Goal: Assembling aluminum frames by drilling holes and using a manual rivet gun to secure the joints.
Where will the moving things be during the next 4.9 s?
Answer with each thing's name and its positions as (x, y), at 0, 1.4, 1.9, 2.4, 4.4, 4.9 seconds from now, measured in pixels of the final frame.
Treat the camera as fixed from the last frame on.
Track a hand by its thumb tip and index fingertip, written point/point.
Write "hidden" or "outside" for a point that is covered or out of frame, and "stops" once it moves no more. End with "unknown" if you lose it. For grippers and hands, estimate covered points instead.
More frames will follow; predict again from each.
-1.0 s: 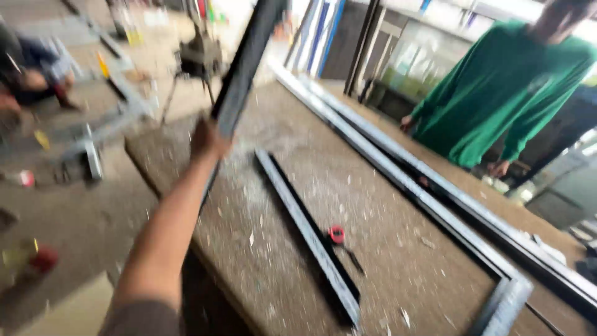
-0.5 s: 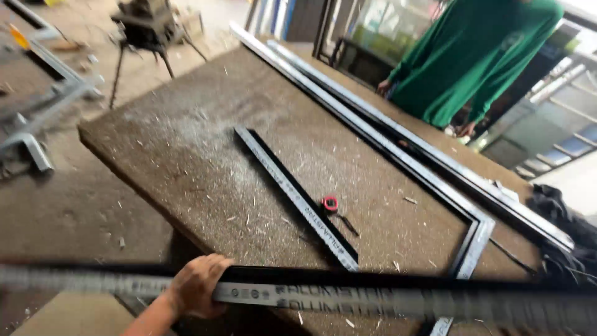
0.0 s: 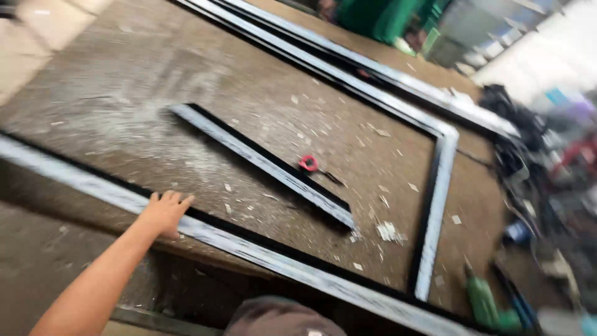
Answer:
long black aluminum profile with white film: (203, 229) (297, 256) (336, 259) (344, 259) (401, 287) (419, 305)
L-shaped aluminum frame section: (382, 101) (454, 235) (440, 258) (432, 267) (385, 218) (422, 179)
green electric drill: (485, 303) (485, 303) (485, 303) (485, 303) outside outside
left hand: (183, 240)/(200, 198) (344, 291)/(359, 277) (365, 291)/(389, 275) (369, 292)/(390, 274) (421, 302)/(434, 297) (436, 309)/(441, 293)
right hand: (401, 335)/(420, 302) (415, 277)/(435, 257) (415, 278)/(437, 258) (425, 275)/(434, 263) outside outside

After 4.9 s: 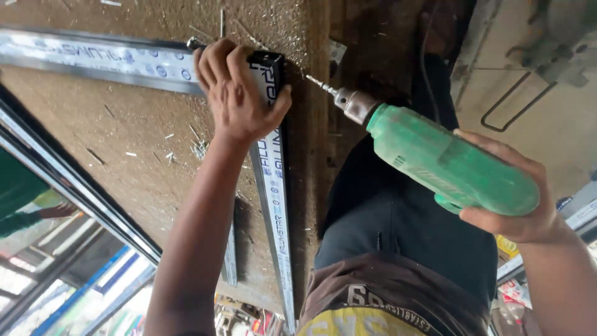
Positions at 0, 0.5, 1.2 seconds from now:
long black aluminum profile with white film: (276, 201) (272, 193) (268, 183)
L-shaped aluminum frame section: (84, 58) (79, 35) (75, 24)
green electric drill: (443, 163) (431, 129) (428, 115)
left hand: (286, 83)/(249, 49) (281, 83)/(256, 60) (279, 85)/(257, 62)
right hand: (460, 214)/(465, 139) (466, 172)/(437, 116) (470, 152)/(430, 99)

